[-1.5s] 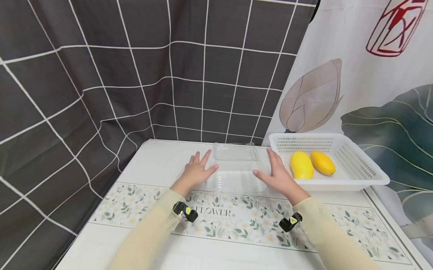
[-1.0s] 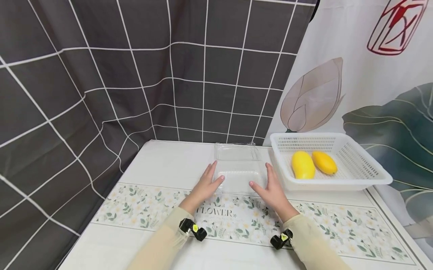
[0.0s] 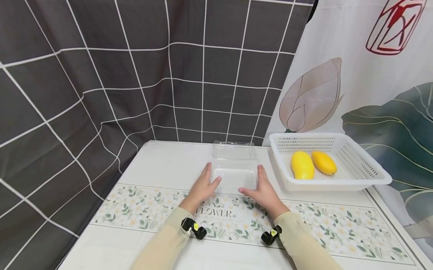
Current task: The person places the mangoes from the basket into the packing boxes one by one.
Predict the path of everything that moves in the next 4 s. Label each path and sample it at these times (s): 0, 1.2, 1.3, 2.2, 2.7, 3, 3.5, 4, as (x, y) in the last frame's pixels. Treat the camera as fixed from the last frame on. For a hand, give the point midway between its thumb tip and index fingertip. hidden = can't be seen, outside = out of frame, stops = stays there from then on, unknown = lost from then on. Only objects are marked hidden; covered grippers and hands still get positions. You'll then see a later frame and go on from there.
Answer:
right hand: (253, 177) (262, 161) (266, 156) (306, 130) (322, 138) (325, 148) (325, 155) (324, 156)

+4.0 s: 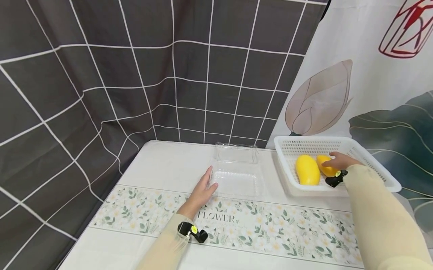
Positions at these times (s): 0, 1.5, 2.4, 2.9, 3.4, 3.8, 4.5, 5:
smaller orange-yellow mango: (329, 167) (332, 168) (325, 157) (308, 153) (289, 152) (271, 156) (240, 172) (234, 185)
right hand: (330, 161) (336, 168) (323, 157) (307, 154) (289, 152) (272, 155) (241, 172) (235, 185)

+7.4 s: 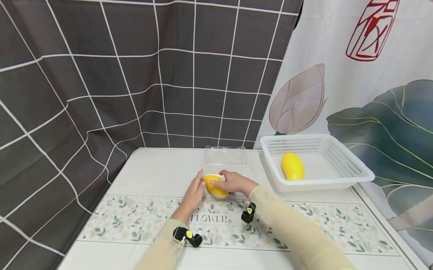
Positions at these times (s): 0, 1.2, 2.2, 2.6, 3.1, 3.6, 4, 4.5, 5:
larger yellow mango: (292, 167) (292, 167) (290, 166) (291, 166) (291, 160) (290, 148) (286, 142) (283, 139) (276, 138)
right hand: (218, 178) (286, 141) (290, 157) (292, 158) (295, 147) (296, 135) (292, 130) (290, 125) (283, 128)

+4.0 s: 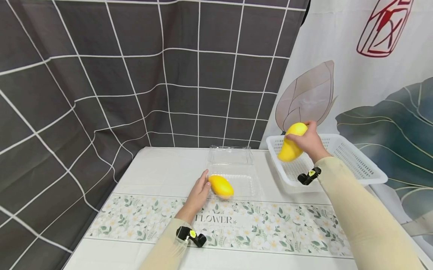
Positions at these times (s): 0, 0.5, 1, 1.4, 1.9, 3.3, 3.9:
larger yellow mango: (292, 143) (289, 139) (282, 138) (268, 145) (252, 159) (239, 176) (236, 178)
right hand: (300, 130) (297, 124) (290, 127) (276, 137) (259, 152) (246, 178) (245, 185)

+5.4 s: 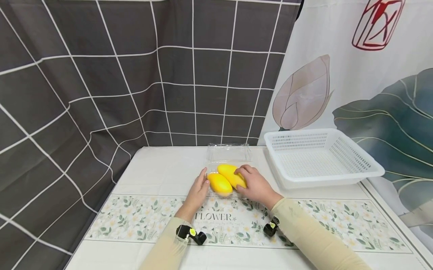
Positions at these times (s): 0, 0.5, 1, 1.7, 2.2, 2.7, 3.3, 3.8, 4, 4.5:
larger yellow mango: (233, 176) (234, 176) (244, 182) stops
left hand: (209, 174) (209, 174) (204, 172) (207, 164) (209, 170) (207, 167) (206, 164) (205, 163) (205, 164) (202, 164)
right hand: (238, 180) (238, 181) (253, 164) (259, 161) (255, 165) (255, 165) (257, 161) (258, 161) (259, 162) (262, 162)

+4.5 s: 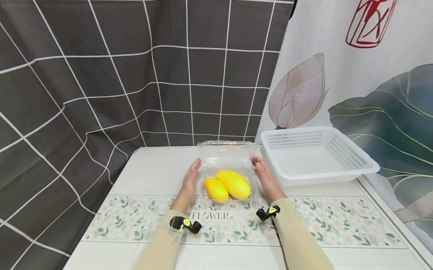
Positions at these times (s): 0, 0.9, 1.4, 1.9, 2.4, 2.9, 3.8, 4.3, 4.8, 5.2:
left hand: (198, 163) (207, 165) (207, 164) unknown
right hand: (258, 161) (253, 163) (250, 164) (250, 163) (249, 166) (249, 169) (250, 170) (253, 168) (256, 169) (256, 171)

